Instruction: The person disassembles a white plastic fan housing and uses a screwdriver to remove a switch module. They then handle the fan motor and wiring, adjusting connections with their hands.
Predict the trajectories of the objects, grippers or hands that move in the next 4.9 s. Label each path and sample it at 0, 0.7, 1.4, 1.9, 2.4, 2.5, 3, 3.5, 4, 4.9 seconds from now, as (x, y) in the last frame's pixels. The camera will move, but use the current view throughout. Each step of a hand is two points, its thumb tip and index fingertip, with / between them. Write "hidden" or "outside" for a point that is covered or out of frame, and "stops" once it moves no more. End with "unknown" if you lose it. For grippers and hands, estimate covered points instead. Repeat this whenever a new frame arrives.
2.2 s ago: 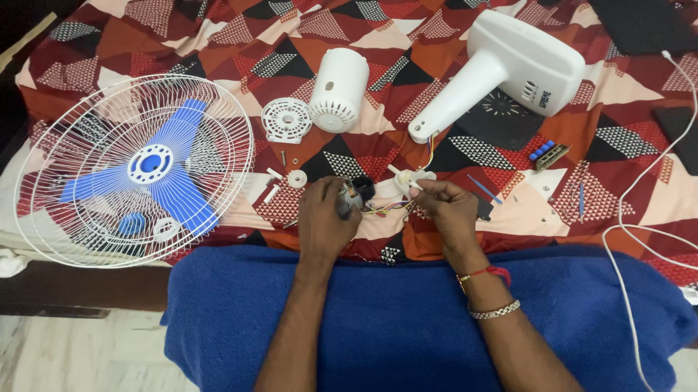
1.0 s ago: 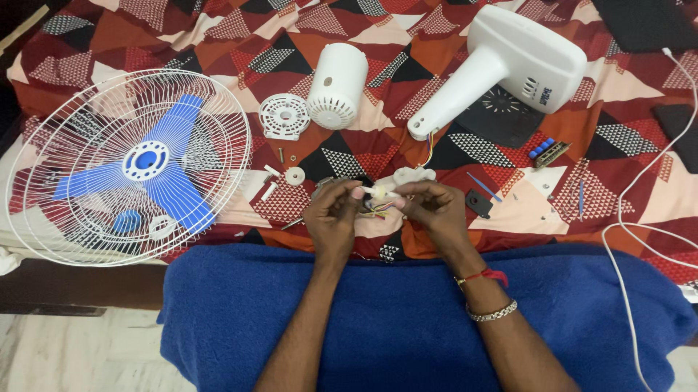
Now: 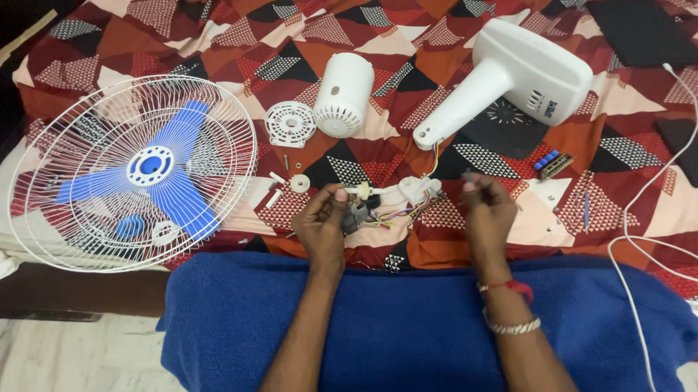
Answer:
white plastic gear shaft: (363, 191) (373, 194) (374, 189) (383, 195) (380, 194) (379, 195) (381, 198) (385, 199) (432, 206) (439, 214)
thin blue pry tool: (469, 179) (405, 198) hidden hidden hidden hidden (425, 205) (433, 209) (455, 214) hidden
left hand: (343, 192)/(342, 185) (352, 194)/(353, 186) (353, 193)/(354, 186) (364, 197)/(363, 189) (362, 198)/(360, 188) (362, 197)/(360, 186) (364, 201)/(362, 189) (371, 202)/(370, 192) (419, 211)/(416, 202) (422, 217)/(423, 208)
right hand: (468, 182)/(468, 175) (406, 203)/(407, 202) (402, 201)/(416, 174) (396, 203)/(397, 187) (406, 199)/(401, 188) (403, 202)/(400, 191) (410, 200)/(413, 190) (428, 224)/(419, 216) (456, 224)/(456, 217) (486, 206)/(485, 201)

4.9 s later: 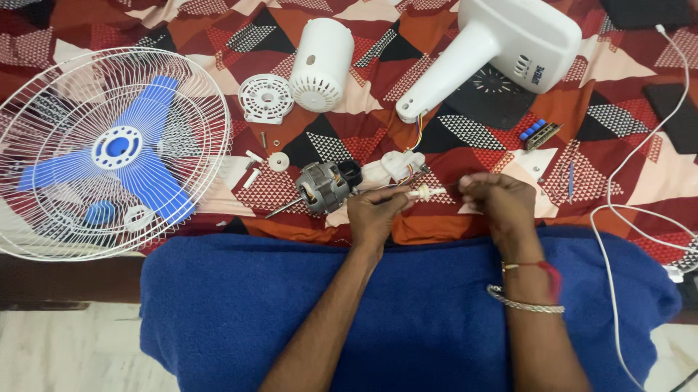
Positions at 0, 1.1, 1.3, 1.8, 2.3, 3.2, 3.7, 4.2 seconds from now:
white plastic gear shaft: (424, 193) (415, 184) (408, 182) (357, 157) (355, 176) (364, 190) stops
thin blue pry tool: hidden (470, 163) (481, 169) (405, 161) (374, 189) (385, 188) stops
left hand: (407, 196)/(408, 187) (393, 184)/(397, 180) (387, 184)/(391, 180) (331, 162)/(338, 161) (333, 164)/(335, 162) (350, 174)/(351, 171) stops
right hand: (473, 183)/(472, 177) (499, 173)/(495, 182) (500, 169)/(502, 173) (418, 173)/(409, 174) (387, 188)/(379, 185) (379, 192)/(377, 207) (381, 191)/(378, 201) (391, 187)/(390, 195)

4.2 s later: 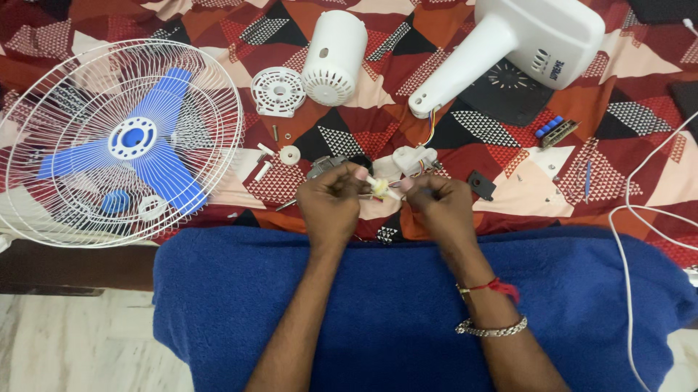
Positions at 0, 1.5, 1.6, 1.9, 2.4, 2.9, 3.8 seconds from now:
right hand: (405, 185)/(404, 193) (396, 192)/(396, 206) (397, 192)/(396, 204) (395, 192)/(391, 202) (394, 195)/(390, 203) (394, 194)/(393, 207) (388, 204)/(384, 208)

